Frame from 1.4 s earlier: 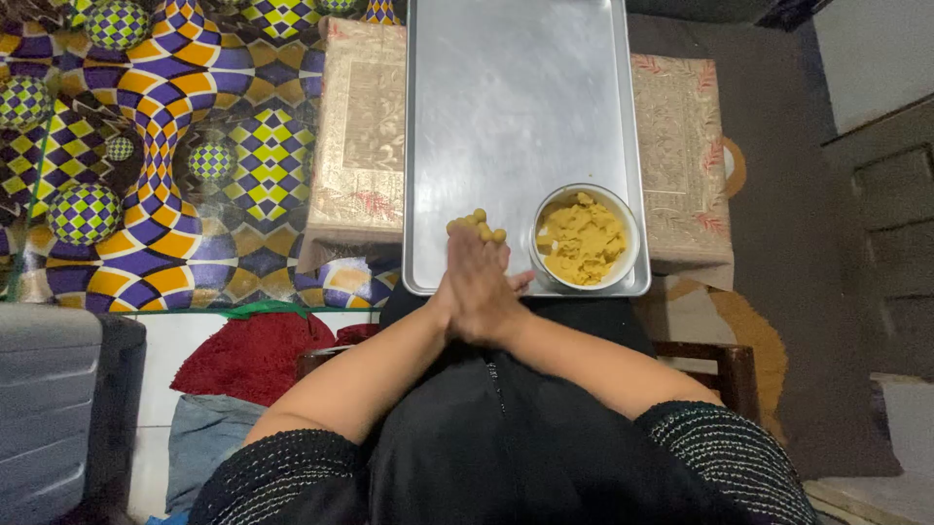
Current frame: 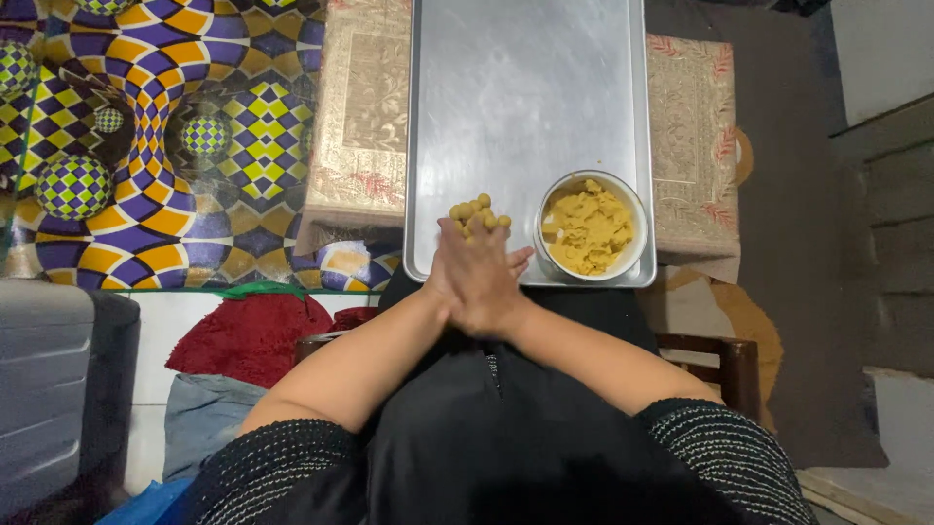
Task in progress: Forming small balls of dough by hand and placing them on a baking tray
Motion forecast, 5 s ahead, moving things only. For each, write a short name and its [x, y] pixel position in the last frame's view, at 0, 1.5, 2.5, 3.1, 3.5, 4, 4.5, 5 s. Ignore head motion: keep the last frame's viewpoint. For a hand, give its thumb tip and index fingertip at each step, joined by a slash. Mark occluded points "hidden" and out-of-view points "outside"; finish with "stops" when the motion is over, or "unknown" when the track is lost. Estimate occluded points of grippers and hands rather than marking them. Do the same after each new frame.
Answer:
left hand: [432, 218]/[508, 228] [437, 214]/[505, 227] [420, 205]/[504, 216] [452, 207]/[523, 225] [461, 218]/[498, 223] [446, 237]/[502, 229] [440, 210]/[514, 220] [427, 195]/[475, 206]
right hand: [426, 305]/[437, 230] [445, 305]/[457, 229] [448, 294]/[451, 233] [468, 261]/[494, 196] [462, 262]/[493, 199] [453, 270]/[479, 200] [446, 270]/[461, 205] [483, 262]/[474, 247]

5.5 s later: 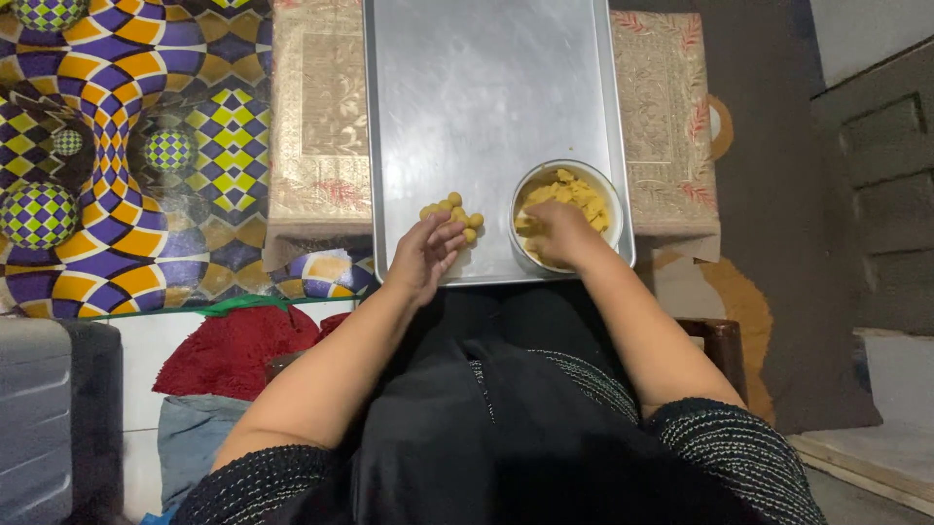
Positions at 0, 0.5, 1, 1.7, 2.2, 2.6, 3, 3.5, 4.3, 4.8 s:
left hand: [435, 214]/[448, 211] [433, 215]/[449, 212] [438, 225]/[476, 231] [408, 211]/[477, 220] [403, 223]/[470, 214] [406, 261]/[433, 221] [401, 221]/[479, 227] [391, 220]/[468, 233] [395, 219]/[463, 229] [395, 220]/[466, 221]
right hand: [533, 236]/[524, 209] [524, 222]/[521, 209] [465, 266]/[462, 254] [525, 243]/[513, 222] [420, 312]/[413, 227] [416, 302]/[435, 216] [413, 313]/[420, 225] [412, 339]/[416, 245] [402, 345]/[411, 244] [416, 325]/[433, 231]

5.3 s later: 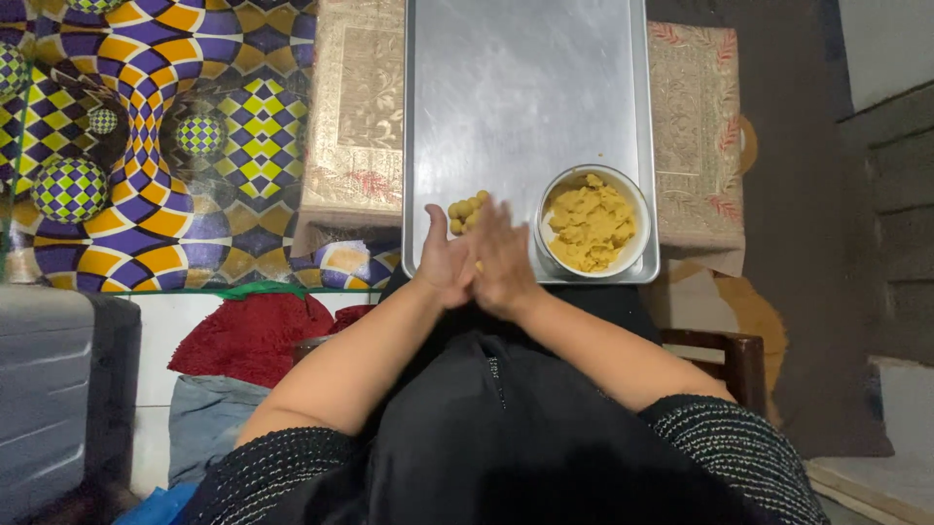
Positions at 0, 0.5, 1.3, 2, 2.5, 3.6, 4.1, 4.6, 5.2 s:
left hand: [424, 207]/[510, 217] [421, 207]/[504, 217] [481, 210]/[517, 218] [433, 210]/[493, 209] [429, 205]/[507, 217] [435, 203]/[512, 214] [420, 200]/[519, 212] [433, 202]/[513, 206] [436, 256]/[481, 187]
right hand: [453, 283]/[473, 207] [491, 235]/[492, 218] [493, 238]/[491, 227] [428, 300]/[428, 228] [432, 297]/[449, 231] [470, 245]/[498, 186] [486, 244]/[498, 184] [467, 259]/[494, 182] [444, 301]/[471, 212]

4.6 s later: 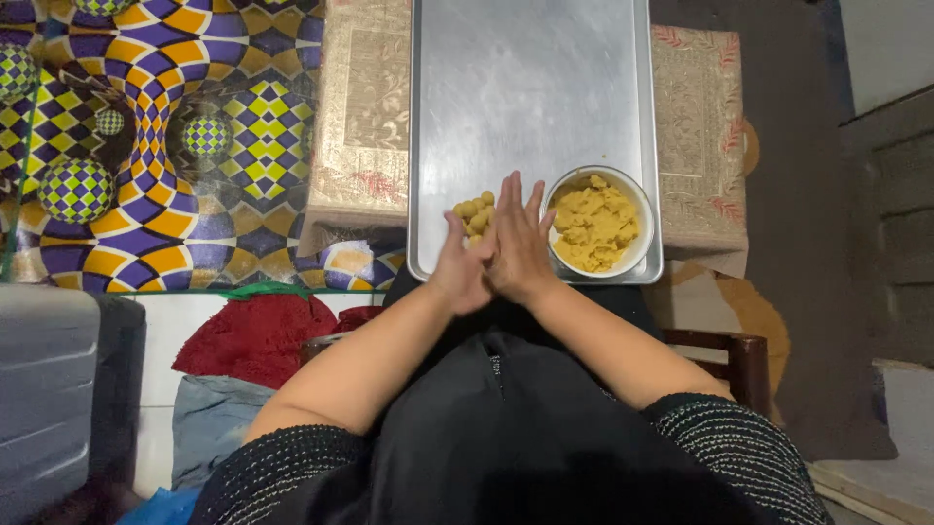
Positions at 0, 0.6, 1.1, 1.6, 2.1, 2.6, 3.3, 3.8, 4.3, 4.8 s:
left hand: [441, 202]/[520, 206] [445, 254]/[489, 187] [441, 270]/[481, 215] [432, 209]/[490, 208] [432, 204]/[507, 208] [429, 202]/[513, 207] [447, 201]/[519, 210] [448, 197]/[519, 209] [429, 203]/[504, 212] [437, 207]/[510, 218]
right hand: [475, 258]/[501, 182] [451, 300]/[479, 211] [449, 275]/[482, 210] [443, 303]/[466, 224] [456, 291]/[480, 217] [472, 269]/[489, 206] [450, 271]/[473, 204] [454, 262]/[468, 200] [453, 288]/[457, 219] [448, 302]/[456, 228]

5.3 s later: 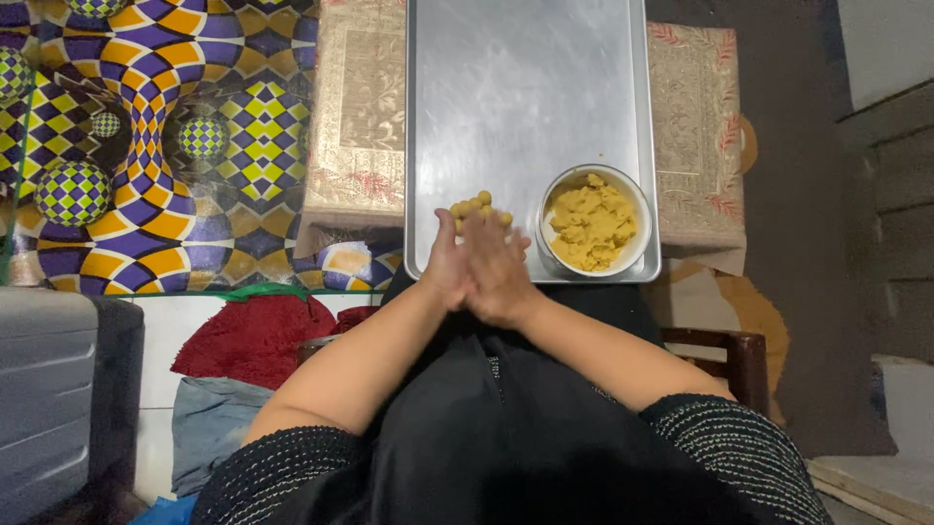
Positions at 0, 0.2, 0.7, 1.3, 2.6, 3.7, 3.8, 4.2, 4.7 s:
piece of yellow dough: hidden hidden hidden hidden hidden [572, 194] [587, 183] [582, 194] [490, 253]
left hand: [437, 212]/[496, 221] [450, 212]/[524, 226] [449, 229]/[503, 216] [446, 208]/[509, 205] [460, 206]/[473, 209] [469, 211]/[477, 214] [470, 212]/[478, 215] [471, 213]/[479, 216] [476, 215]/[510, 229]
right hand: [452, 286]/[464, 216] [480, 243]/[494, 188] [471, 250]/[490, 190] [457, 271]/[469, 206] [547, 218]/[564, 195] [563, 205]/[564, 194] [573, 196]/[575, 184] [584, 202]/[588, 201] [482, 262]/[482, 242]

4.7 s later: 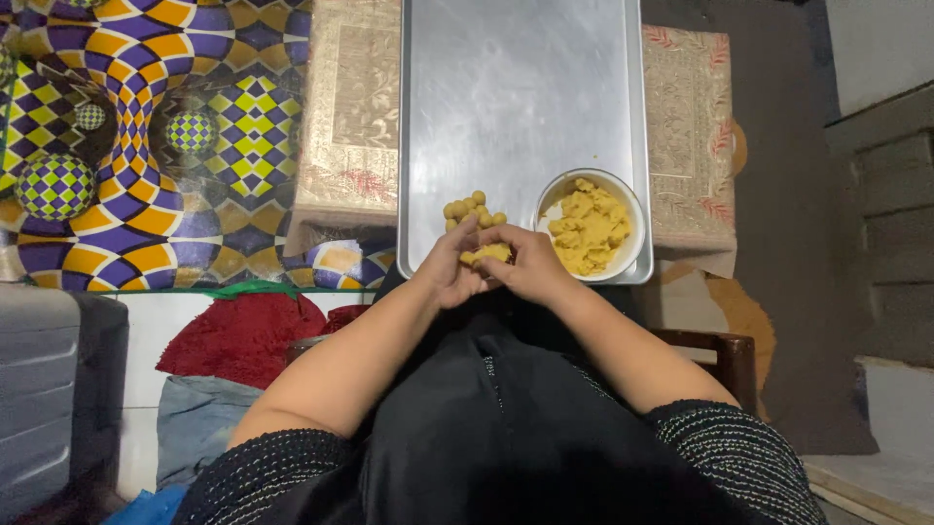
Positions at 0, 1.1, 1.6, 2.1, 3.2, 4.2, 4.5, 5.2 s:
piece of yellow dough: [485, 254] [493, 272] [468, 256] hidden [470, 266] [476, 267] [478, 267] hidden
left hand: [470, 215]/[504, 229] [489, 230]/[508, 246] [453, 201]/[502, 218] [421, 202]/[497, 209] [413, 201]/[496, 209] [446, 220]/[493, 219] [424, 205]/[513, 224] [426, 212]/[511, 224]
right hand: [476, 263]/[477, 243] [477, 272]/[473, 269] [534, 246]/[531, 220] [440, 277]/[441, 204] [443, 268]/[471, 205] [448, 263]/[484, 187] [459, 263]/[480, 204] [476, 275]/[476, 192]

